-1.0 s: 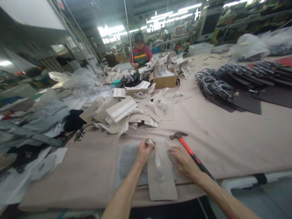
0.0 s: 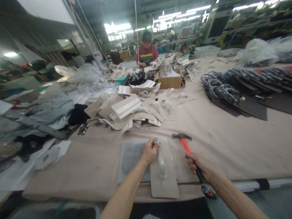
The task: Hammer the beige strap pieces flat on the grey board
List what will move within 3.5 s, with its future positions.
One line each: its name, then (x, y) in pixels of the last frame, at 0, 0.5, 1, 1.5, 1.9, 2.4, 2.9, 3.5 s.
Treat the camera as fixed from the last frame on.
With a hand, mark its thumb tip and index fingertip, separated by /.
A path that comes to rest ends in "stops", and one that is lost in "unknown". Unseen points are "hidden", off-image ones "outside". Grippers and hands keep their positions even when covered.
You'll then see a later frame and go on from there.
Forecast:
red-handled claw hammer: (192, 158) (181, 153) (183, 156) (197, 158) (197, 158) (197, 158) (195, 156) hidden
metal punch tool: (156, 141) (157, 144) (158, 146) (159, 144) (146, 138) (155, 141) (158, 145) (161, 148)
beige panel with strap handle: (164, 169) (164, 169) (164, 169) (164, 169) (160, 169) (166, 174) (168, 176) (168, 176)
left hand: (158, 145)/(159, 143) (159, 147)/(160, 147) (160, 148)/(162, 145) (162, 148)/(162, 145) (151, 138)/(149, 138) (160, 145)/(159, 142) (163, 149)/(162, 147) (163, 152)/(164, 150)
right hand: (185, 154)/(188, 158) (182, 155)/(186, 159) (183, 158)/(186, 162) (179, 160)/(172, 149) (168, 166)/(163, 165) (160, 165)/(162, 159) (192, 157)/(195, 154) unknown

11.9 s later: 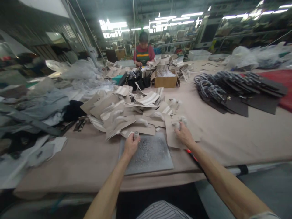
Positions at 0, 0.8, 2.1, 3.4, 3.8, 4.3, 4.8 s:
red-handled claw hammer: (193, 157) (193, 157) (185, 146) (190, 152) (190, 152) (190, 152) (187, 150)
metal punch tool: (136, 135) (150, 137) (156, 140) (155, 141) (141, 129) (153, 137) (155, 139)
beige panel with strap handle: (176, 131) (160, 163) (160, 165) (160, 165) (160, 162) (163, 166) (164, 167)
left hand: (139, 137)/(138, 139) (155, 139)/(154, 136) (156, 144)/(158, 143) (158, 145)/(158, 143) (147, 130)/(146, 129) (158, 140)/(157, 136) (160, 141)/(158, 139)
right hand: (176, 128)/(179, 122) (158, 163)/(157, 152) (180, 143)/(183, 150) (175, 155)/(168, 148) (162, 157)/(160, 156) (157, 157)/(159, 151) (182, 150)/(185, 148)

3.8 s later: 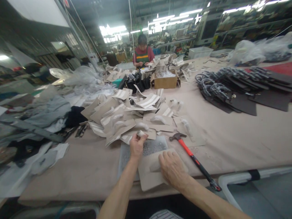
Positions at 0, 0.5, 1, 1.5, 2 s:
red-handled claw hammer: (194, 158) (194, 158) (190, 155) (188, 161) (181, 156)
metal punch tool: (140, 134) (154, 142) (155, 143) (157, 144) (159, 149)
beige panel with strap handle: (161, 168) (165, 173) stops
left hand: (147, 135)/(146, 134) (159, 145)/(157, 141) (160, 146)/(159, 144) (161, 148)/(161, 145) (161, 151)/(162, 149)
right hand: (163, 163)/(161, 162) (158, 163)/(160, 156) (185, 155)/(187, 152) (185, 158)/(186, 160) (182, 155)/(186, 161)

